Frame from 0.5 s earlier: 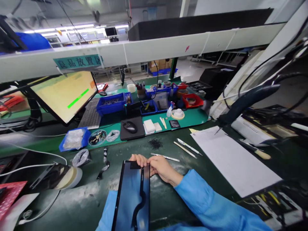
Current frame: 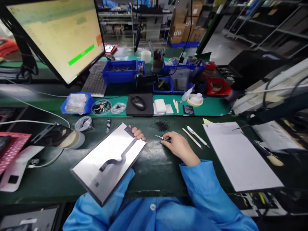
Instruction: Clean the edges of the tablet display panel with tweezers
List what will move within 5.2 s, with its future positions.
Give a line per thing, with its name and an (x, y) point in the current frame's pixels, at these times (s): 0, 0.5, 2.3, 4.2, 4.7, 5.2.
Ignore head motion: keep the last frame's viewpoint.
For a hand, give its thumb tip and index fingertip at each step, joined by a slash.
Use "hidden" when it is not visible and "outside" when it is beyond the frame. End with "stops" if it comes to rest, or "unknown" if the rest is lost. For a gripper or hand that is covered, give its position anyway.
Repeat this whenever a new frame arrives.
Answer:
tablet display panel with black ribbon cable: (120, 165) (109, 160) hidden hidden hidden (110, 153)
metal tweezers: (165, 139) (153, 144) (152, 148) (152, 149) (151, 151) (151, 153)
right hand: (163, 140)/(162, 139) (157, 145)/(150, 143) (155, 148)/(148, 149) (154, 149)/(146, 150) (153, 151)/(146, 150) (152, 154)/(147, 155)

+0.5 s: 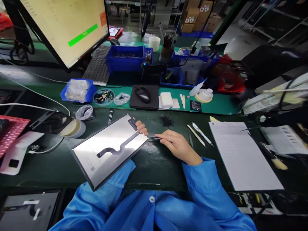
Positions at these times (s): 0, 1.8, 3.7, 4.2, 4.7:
tablet display panel with black ribbon cable: (111, 151) hidden hidden hidden (111, 144)
metal tweezers: (158, 139) (156, 143) (155, 144) (155, 145) (154, 148)
right hand: (161, 140)/(153, 137) (158, 143)/(150, 144) (157, 144)/(149, 144) (156, 146)/(149, 145) (155, 149)/(149, 149)

